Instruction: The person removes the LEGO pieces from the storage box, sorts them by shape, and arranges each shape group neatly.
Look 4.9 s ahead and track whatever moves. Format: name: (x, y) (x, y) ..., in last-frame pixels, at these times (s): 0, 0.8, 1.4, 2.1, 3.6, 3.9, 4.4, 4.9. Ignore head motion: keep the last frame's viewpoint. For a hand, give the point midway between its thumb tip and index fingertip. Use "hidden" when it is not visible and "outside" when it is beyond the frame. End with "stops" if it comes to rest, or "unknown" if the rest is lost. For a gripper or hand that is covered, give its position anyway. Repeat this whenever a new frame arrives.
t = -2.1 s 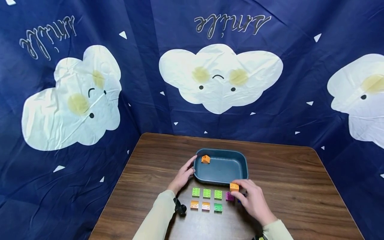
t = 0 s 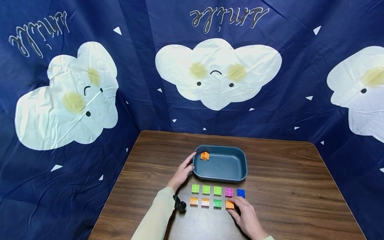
orange LEGO brick: (205, 156) (205, 156) (205, 156) (205, 156) (205, 158) (207, 159) (208, 161) (210, 164)
right hand: (224, 207) (226, 208) (231, 190) (215, 164) (201, 165) (203, 167) (200, 165) (204, 166)

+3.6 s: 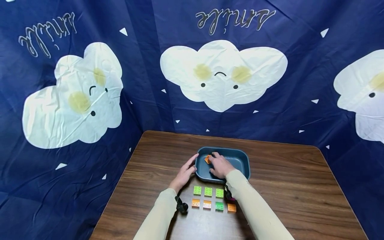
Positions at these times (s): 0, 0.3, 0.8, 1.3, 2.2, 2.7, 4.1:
orange LEGO brick: (208, 159) (210, 160) (211, 163) (212, 165) (224, 164) (235, 172) (246, 209)
right hand: (203, 166) (206, 169) (203, 166) (206, 167) (214, 167) (226, 174) (240, 211)

